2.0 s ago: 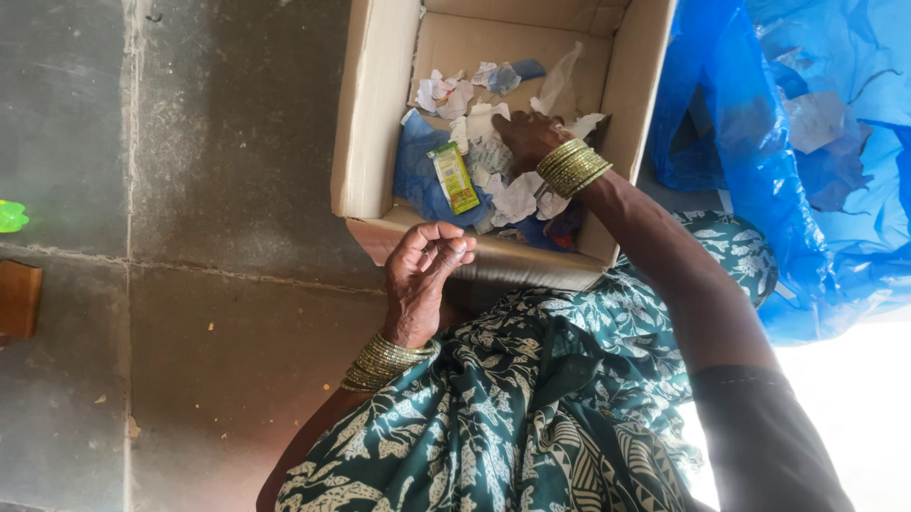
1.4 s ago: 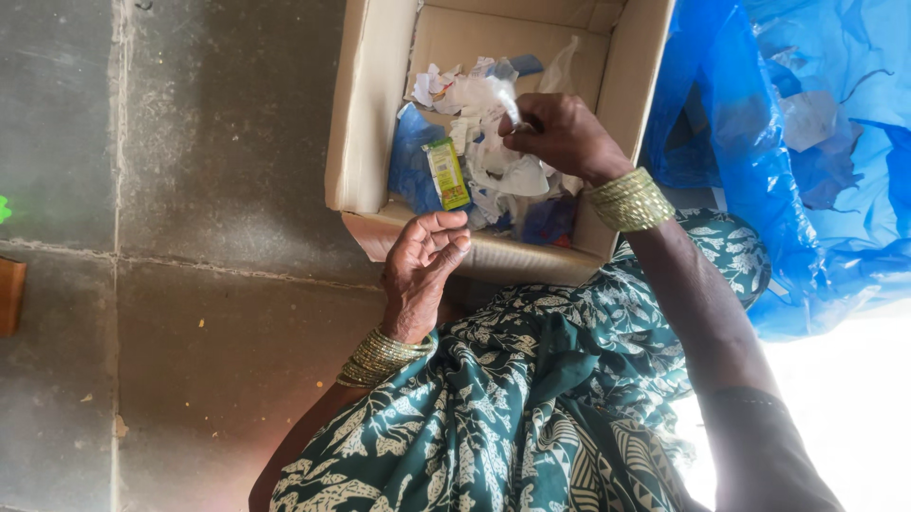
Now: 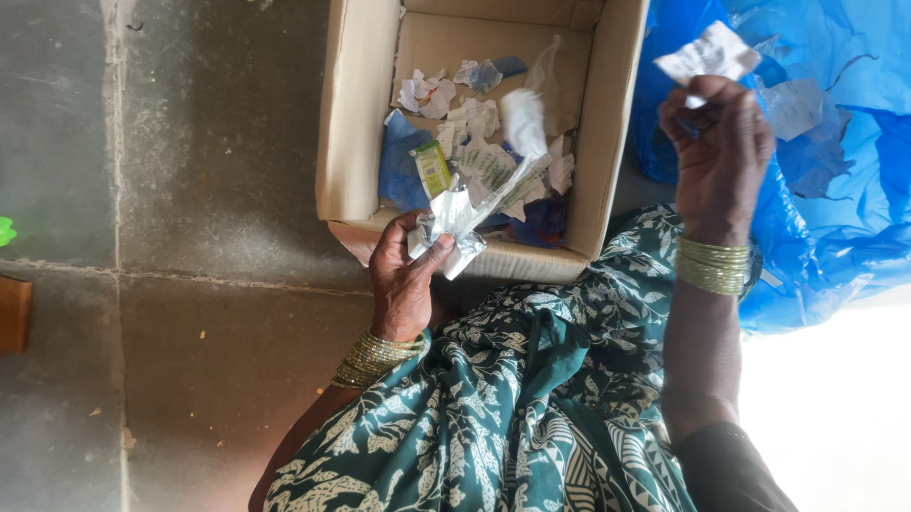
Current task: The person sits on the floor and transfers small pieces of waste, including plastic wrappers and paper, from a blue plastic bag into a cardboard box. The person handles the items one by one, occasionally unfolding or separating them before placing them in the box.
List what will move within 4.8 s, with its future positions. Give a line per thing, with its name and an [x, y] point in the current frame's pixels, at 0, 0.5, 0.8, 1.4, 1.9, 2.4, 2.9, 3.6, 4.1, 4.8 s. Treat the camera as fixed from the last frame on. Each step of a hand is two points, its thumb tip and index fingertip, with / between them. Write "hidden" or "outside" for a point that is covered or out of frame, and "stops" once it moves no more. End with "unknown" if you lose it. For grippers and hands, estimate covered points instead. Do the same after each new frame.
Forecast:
silver-white foil wrapper: [453, 230] [453, 228] [461, 237] [433, 218] [442, 226] [460, 226] [470, 235] [664, 113] [799, 112] [799, 112]
clear plastic strip: [505, 189] [509, 182] [516, 191] [554, 195] [761, 78] hidden hidden hidden hidden hidden
left hand: [447, 241]/[432, 215] [446, 242]/[433, 215] [453, 249]/[441, 221] [428, 235]/[423, 212] [422, 238]/[412, 217] [430, 239]/[421, 217] [446, 245]/[437, 221] [435, 239]/[432, 224] stops
right hand: [747, 97]/[700, 96] [760, 104]/[804, 80] [555, 197]/[566, 149] [613, 169]/[612, 163] [854, 125]/[862, 122] [786, 161]/[828, 127] [523, 241]/[524, 190] [741, 124]/[745, 112] [825, 117]/[868, 71] [459, 164]/[439, 132]

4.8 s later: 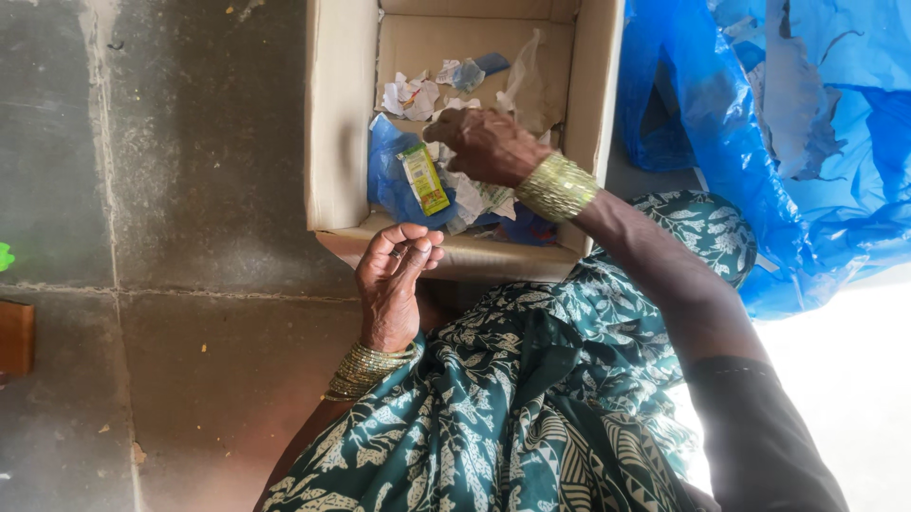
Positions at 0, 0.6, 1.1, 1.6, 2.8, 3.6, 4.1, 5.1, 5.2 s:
clear wrapper with green print: [484, 195] [444, 182] [448, 241] [451, 265] [484, 269] [475, 276] [467, 271] stops
crumpled white paper piece: hidden hidden [449, 187] [448, 201] [484, 220] [500, 229] [491, 225] [807, 87] [799, 55]
left hand: [424, 243]/[422, 231] [421, 242]/[416, 227] [456, 260]/[409, 194] [442, 255]/[435, 221] [467, 265]/[472, 238] [469, 273]/[471, 244] [461, 269]/[473, 239] [458, 258]/[465, 233] [459, 257]/[469, 239]
right hand: [451, 163]/[430, 132] [451, 151]/[448, 138] [473, 222]/[469, 201] [485, 220]/[472, 211] [509, 217]/[503, 178] [510, 212]/[507, 190] [721, 112]/[721, 110] [744, 113]/[797, 74] [713, 126]/[764, 87]

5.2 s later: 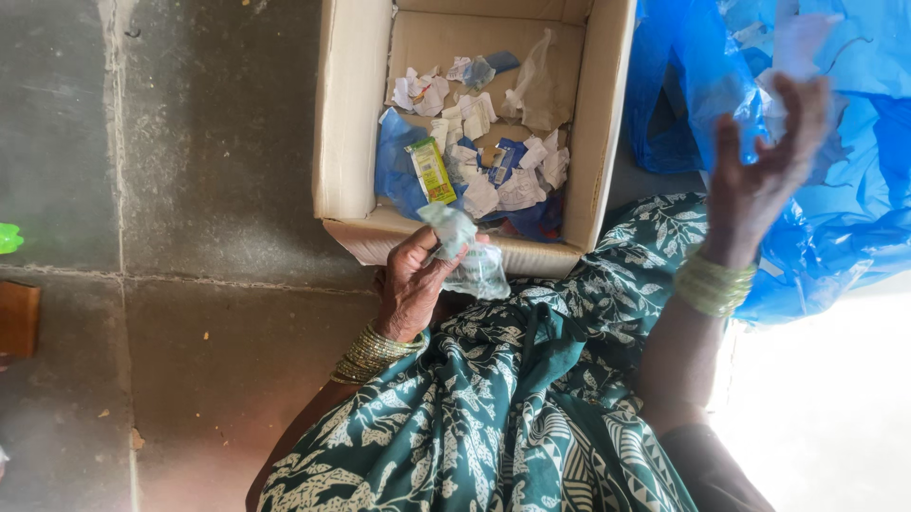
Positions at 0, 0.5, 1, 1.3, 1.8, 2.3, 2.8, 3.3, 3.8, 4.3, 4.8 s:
yellow-green sachet: [431, 171] [431, 171] [431, 171] [431, 171] [431, 171] [431, 171] [425, 150] [451, 157] [485, 166] [529, 179] [654, 113]
clear wrapper with green print: [467, 253] [495, 238] [799, 57] [793, 79] stops
small white paper slip: hidden hidden [484, 251] [501, 247] [695, 106] hidden hidden hidden hidden hidden hidden
crumpled blue plastic scrap: [403, 182] [403, 182] [403, 182] [403, 182] [403, 182] [403, 182] [403, 182] [442, 140] [459, 220] [435, 191] [436, 192]
small blue plastic scrap: hidden hidden hidden hidden hidden hidden hidden [449, 169] [444, 244] [426, 238] [427, 237]
left hand: [462, 247]/[472, 230] [477, 258]/[486, 252] [469, 249]/[475, 227] [471, 254]/[473, 227] [453, 243]/[455, 223] [416, 228]/[402, 202] [410, 229]/[395, 204] [424, 232]/[402, 197] [447, 237]/[434, 211] [422, 235]/[409, 216] [423, 234]/[411, 216]
right hand: [716, 117]/[766, 75] [515, 206]/[510, 170] [767, 113]/[825, 68] [499, 246]/[494, 207] [715, 117]/[747, 87] [505, 138]/[502, 107] [430, 203]/[425, 197] [456, 148]/[444, 129] [463, 236]/[451, 196] [538, 179]/[537, 144] [678, 116]/[683, 93]

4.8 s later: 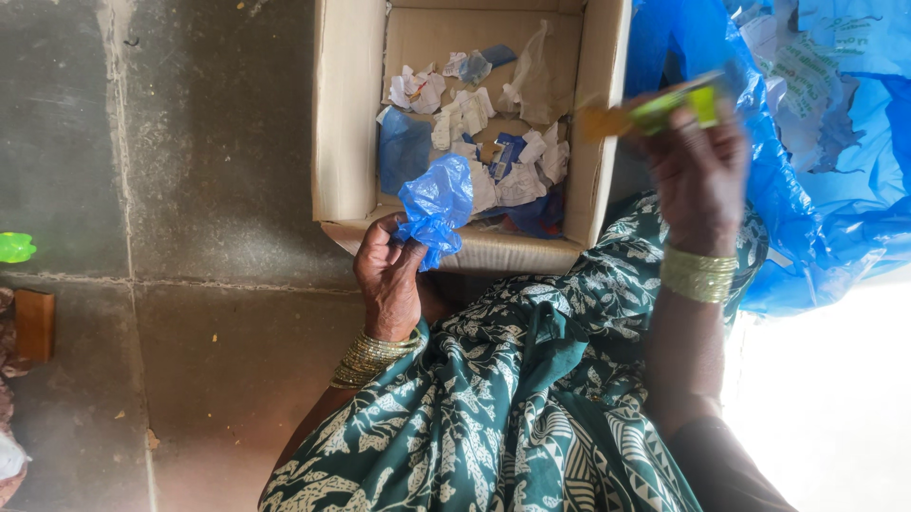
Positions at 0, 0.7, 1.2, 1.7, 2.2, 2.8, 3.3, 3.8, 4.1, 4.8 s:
yellow-green sachet: [658, 112] [809, 34] stops
crumpled blue plastic scrap: [438, 193] [476, 215] [810, 29] hidden hidden hidden hidden hidden hidden hidden
small blue plastic scrap: [430, 239] [460, 258] [458, 249] [463, 248] [575, 148] hidden hidden hidden hidden hidden
flat blue plastic piece: [403, 148] [403, 148] [403, 148] [403, 148] [403, 148] [403, 148] [390, 148] [406, 169] [448, 207] [466, 195]
left hand: [426, 236]/[414, 218] [457, 251]/[451, 233] [449, 247]/[445, 229] [454, 247]/[449, 228] [446, 244]/[443, 231] [408, 230]/[397, 213] [404, 232]/[390, 211] [416, 237]/[396, 209] [446, 246]/[418, 200] [447, 240]/[434, 219]
right hand: [682, 116]/[687, 92] [495, 215]/[499, 160] [830, 48]/[850, 32] [641, 130]/[652, 97] [606, 143]/[616, 126] [521, 124]/[522, 93] [404, 167]/[390, 163] [419, 154]/[422, 148] [462, 195]/[457, 181] [546, 224]/[496, 153]

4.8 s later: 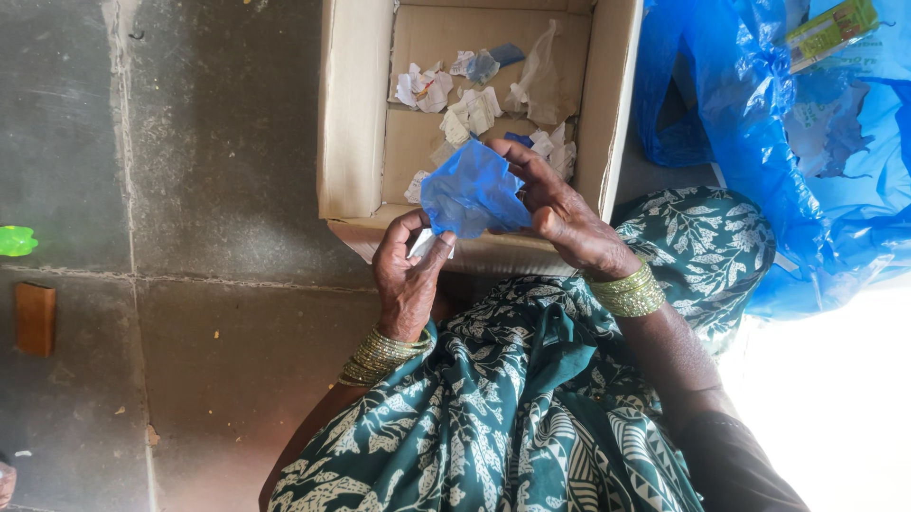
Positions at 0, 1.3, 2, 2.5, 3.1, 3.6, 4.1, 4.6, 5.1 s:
small folded white paper: [424, 245] [428, 241] [428, 241] [424, 234] [435, 245] [443, 254] [457, 241] [462, 255] [460, 255]
bunch of crumpled white paper: [523, 183] [523, 183] [505, 163] [491, 147] [472, 207] [452, 226] [496, 211] [501, 234] [499, 228]
bubble wrap piece: hidden hidden hidden hidden [431, 157] [403, 193] [439, 156] [451, 174] [785, 34]
blue plastic strip: hidden hidden hidden [461, 142] [472, 131] [466, 154] [499, 141] [490, 153] [482, 165]
dull blue plastic scrap: hidden hidden hidden hidden [406, 195] [383, 212] [397, 190] [412, 197] [408, 192]
dark blue printed wrapper: [518, 141] [518, 141] [518, 141] hidden hidden hidden hidden hidden [501, 186]
left hand: [450, 237]/[437, 215] [442, 237]/[434, 219] [441, 237]/[435, 219] [437, 231]/[424, 202] [434, 218]/[439, 182] [437, 225]/[431, 198] [458, 209]/[445, 178] [469, 222]/[460, 191] [468, 222]/[456, 192]
right hand: [553, 223]/[501, 149] [551, 131]/[548, 84] [477, 213]/[476, 207] [481, 159]/[470, 130] [451, 213]/[456, 183] [448, 302]/[426, 186] [543, 154]/[508, 104] [484, 167]/[493, 107] [822, 47]/outside

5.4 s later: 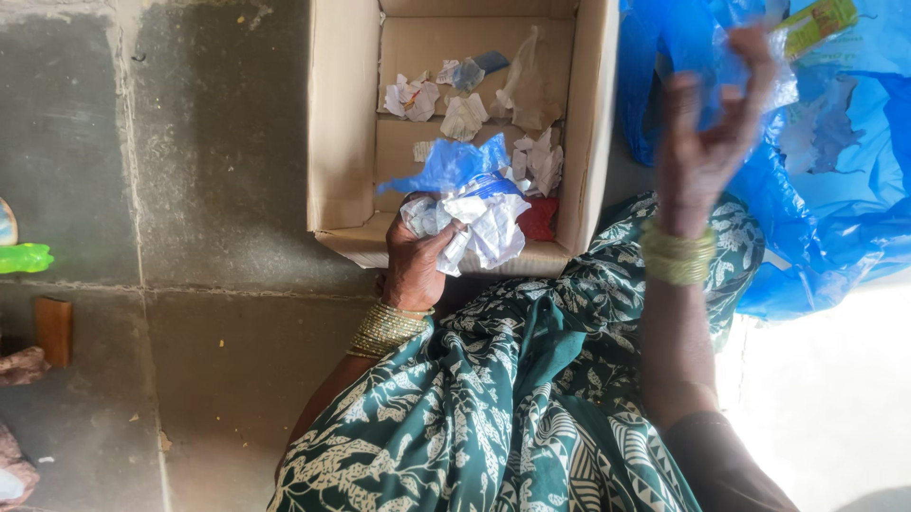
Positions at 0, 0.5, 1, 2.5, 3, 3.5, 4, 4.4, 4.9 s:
blue plastic strip: [458, 165] [493, 171] [504, 136] hidden hidden hidden hidden hidden hidden
dull blue plastic scrap: [408, 182] [422, 122] stops
dark blue printed wrapper: [490, 186] [485, 195] [485, 185] [531, 115] [746, 56] [754, 51] stops
clear plastic film: [424, 216] [429, 219] [426, 218] [427, 216] [425, 214] [428, 212] [457, 180] [745, 31] [791, 93]
right hand: [676, 82]/[738, 45] [469, 171]/[462, 130] [539, 124]/[539, 104] [562, 101]/[565, 83] [781, 61]/[815, 42] [471, 218]/[473, 162] [491, 148]/[485, 143] [774, 70]/[799, 58] [572, 157]/[587, 123]

